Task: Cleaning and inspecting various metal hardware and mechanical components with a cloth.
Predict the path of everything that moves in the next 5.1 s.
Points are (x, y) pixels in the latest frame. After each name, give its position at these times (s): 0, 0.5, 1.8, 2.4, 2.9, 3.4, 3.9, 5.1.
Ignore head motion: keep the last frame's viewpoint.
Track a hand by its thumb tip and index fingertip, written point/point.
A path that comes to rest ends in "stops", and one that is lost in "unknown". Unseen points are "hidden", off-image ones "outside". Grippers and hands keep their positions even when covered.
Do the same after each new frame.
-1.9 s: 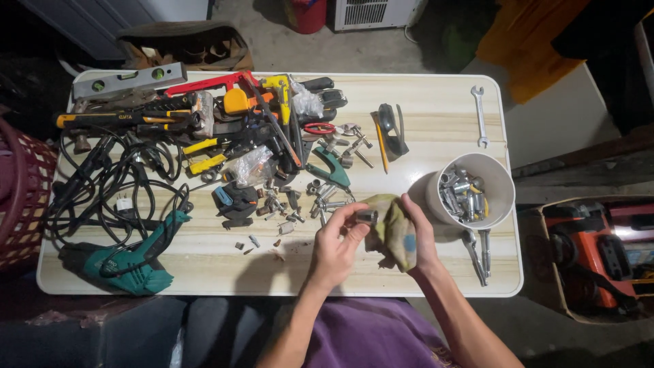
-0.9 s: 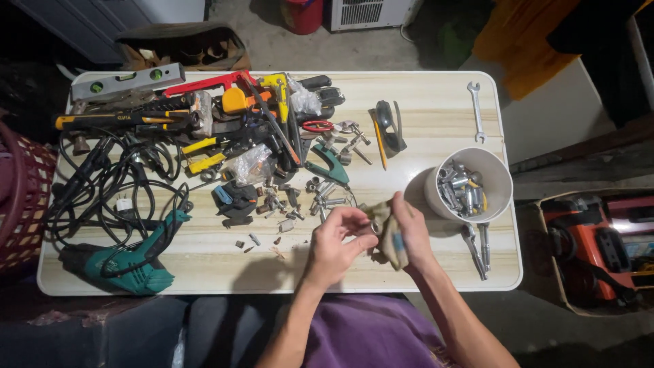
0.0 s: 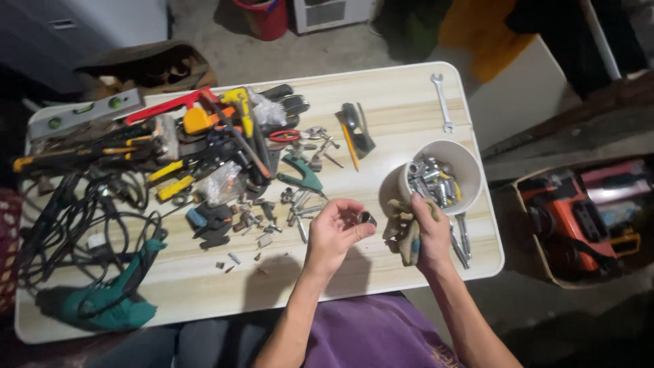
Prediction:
dirty green and grey cloth: (405, 231) (487, 231) (418, 208) (327, 227) (306, 222) (302, 213) (310, 209) (335, 245)
wide metal socket: (367, 219) (439, 204) hidden hidden hidden hidden hidden hidden
left hand: (373, 230)/(361, 208) (448, 219)/(438, 196) (342, 200)/(337, 199) (251, 245)/(245, 242) (240, 226)/(235, 224) (250, 215)/(241, 210) (241, 207)/(228, 201) (315, 219)/(313, 226)
right hand: (417, 195)/(399, 204) (513, 201)/(494, 207) (427, 175)/(416, 183) (321, 193)/(320, 206) (304, 190)/(302, 203) (303, 183)/(302, 196) (311, 179)/(307, 191) (327, 215)/(320, 212)

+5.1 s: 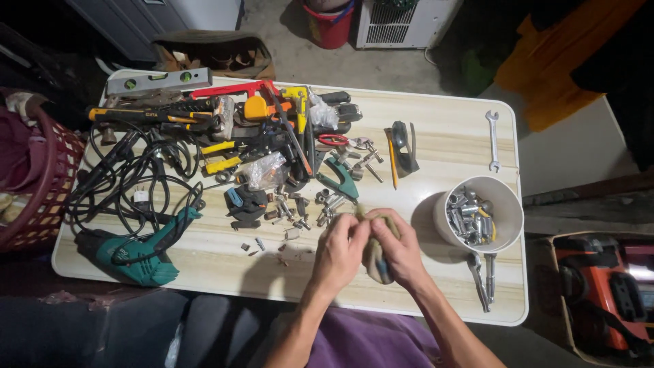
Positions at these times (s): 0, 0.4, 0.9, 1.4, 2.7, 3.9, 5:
dirty green and grey cloth: (377, 254) (379, 250) (383, 244) (382, 247) (381, 247) (420, 238) (527, 277)
slim silver socket: hidden (366, 227) (348, 211) (373, 218) (370, 223) hidden hidden
left hand: (363, 224)/(358, 230) (359, 219)/(357, 222) (360, 215)/(354, 203) (372, 222)/(366, 217) (370, 227)/(368, 221) (359, 209)/(364, 214) (477, 227)/(468, 227)
right hand: (376, 223)/(368, 218) (382, 217)/(374, 219) (392, 216)/(375, 210) (387, 219)/(380, 212) (384, 217)/(379, 215) (436, 213)/(429, 214) (552, 260)/(541, 259)

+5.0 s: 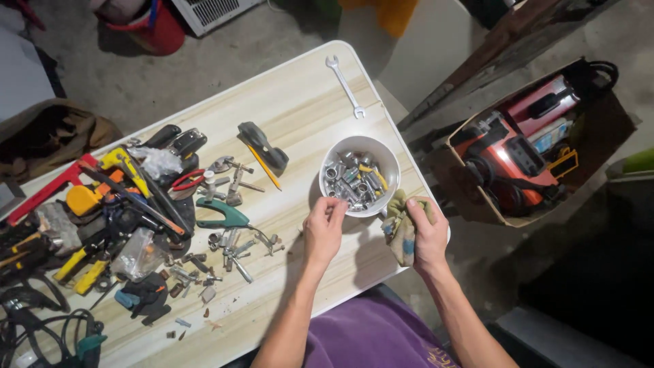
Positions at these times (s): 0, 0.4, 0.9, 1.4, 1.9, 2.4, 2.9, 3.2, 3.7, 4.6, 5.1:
dirty green and grey cloth: (401, 228) (360, 227) (262, 261) (243, 273) (241, 265) (243, 264) (244, 279) (263, 299) (266, 296) (281, 300) (268, 313)
small silver socket: hidden hidden hidden hidden hidden hidden (195, 283) (223, 295) (238, 282) (233, 298) (231, 299)
left hand: (344, 203)/(339, 205) (291, 215)/(290, 216) (186, 291)/(190, 291) (172, 303)/(159, 292) (169, 263)/(170, 255) (176, 256)/(171, 255) (200, 288)/(193, 277) (225, 299)/(217, 290) (239, 288)/(235, 290) (243, 302)/(229, 290) (237, 282)/(250, 281)
right hand: (412, 202)/(406, 203) (365, 199)/(359, 202) (253, 235)/(253, 236) (232, 247)/(233, 250) (235, 237)/(237, 240) (238, 237)/(238, 240) (243, 262)/(228, 250) (244, 277)/(237, 270) (250, 273)/(246, 266) (248, 276)/(251, 284) (246, 284)/(248, 282)

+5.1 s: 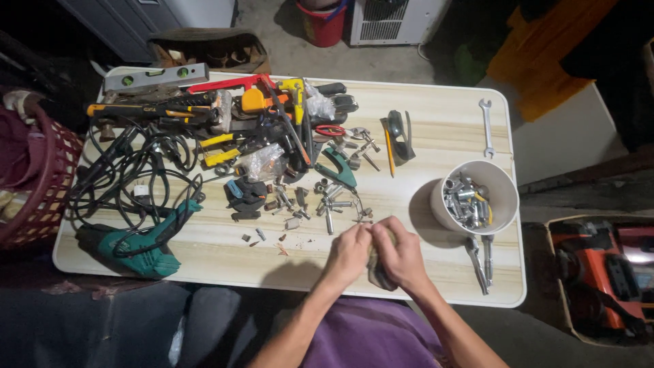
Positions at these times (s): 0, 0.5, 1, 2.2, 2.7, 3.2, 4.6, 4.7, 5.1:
dirty green and grey cloth: (380, 262) (395, 259) (387, 257) (371, 209) (365, 209) (364, 213) (361, 201) (359, 200) (351, 199)
small silver socket: (367, 230) (367, 230) (366, 229) (376, 209) (383, 208) (380, 217) (379, 212) (377, 214) (373, 214)
left hand: (364, 223)/(369, 231) (369, 243)/(374, 234) (366, 233)/(365, 221) (369, 216)/(364, 209) (352, 206)/(352, 192) (369, 204)/(363, 194) (368, 208)/(358, 195) (368, 207)/(358, 194) (363, 205)/(354, 194)
right hand: (377, 227)/(372, 229) (382, 219)/(376, 230) (382, 215)/(371, 225) (377, 217)/(374, 204) (390, 208)/(384, 199) (379, 224)/(376, 213) (382, 221)/(379, 204) (381, 222)/(375, 208) (385, 218)/(371, 210)

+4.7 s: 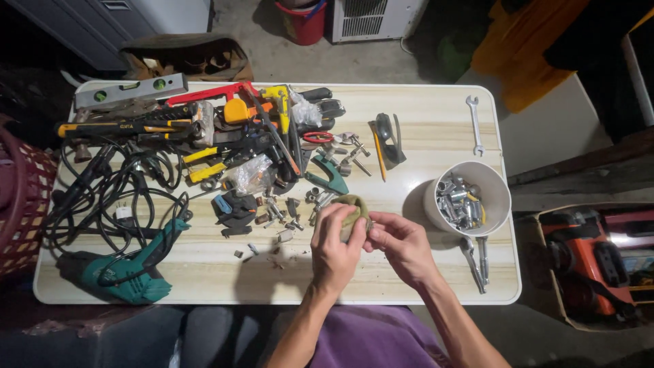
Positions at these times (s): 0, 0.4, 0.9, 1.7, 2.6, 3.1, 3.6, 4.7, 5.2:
dirty green and grey cloth: (352, 214) (343, 213) (349, 213) (375, 238) (426, 235) (362, 240) (353, 238) (367, 292) (421, 365)
small silver socket: (370, 224) (366, 225) (373, 223) (406, 214) hidden hidden hidden hidden hidden
left hand: (361, 220)/(350, 207) (355, 218)/(346, 208) (362, 223)/(355, 212) (376, 228)/(377, 222) (417, 224)/(414, 211) (337, 231)/(337, 228) (326, 237)/(321, 233) (346, 251)/(349, 265) (385, 331)/(384, 332)
right hand: (375, 232)/(367, 217) (379, 228)/(363, 220) (383, 232)/(378, 216) (414, 224)/(414, 214) (456, 224)/(446, 214) (394, 222)/(390, 216) (386, 212)/(380, 208) (419, 273)/(415, 284) (451, 310)/(425, 348)

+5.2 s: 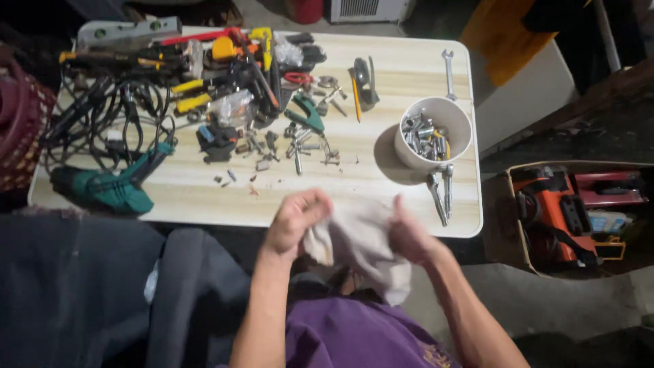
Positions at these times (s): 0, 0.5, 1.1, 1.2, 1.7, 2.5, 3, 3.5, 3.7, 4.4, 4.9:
dirty green and grey cloth: (363, 243) (344, 237) (308, 246) (304, 245) (308, 243) (316, 262) (311, 269) (333, 254) (336, 253) (354, 260) (336, 187)
left hand: (332, 212)/(333, 217) (329, 245)/(333, 241) (267, 234)/(267, 216) (264, 232)/(264, 216) (245, 213)/(259, 218) (286, 263)/(288, 252) (308, 250)/(307, 253) (304, 241)/(311, 233) (350, 244)/(348, 239) (343, 241)/(336, 213) (324, 201)/(316, 195)
right hand: (395, 200)/(365, 223) (354, 244)/(345, 221) (339, 254)/(345, 208) (335, 267)/(334, 222) (362, 211)/(351, 211) (353, 274)/(350, 260) (340, 262)/(337, 247) (369, 240)/(367, 236) (371, 226)/(363, 219) (367, 257)/(346, 210) (343, 181)/(333, 185)

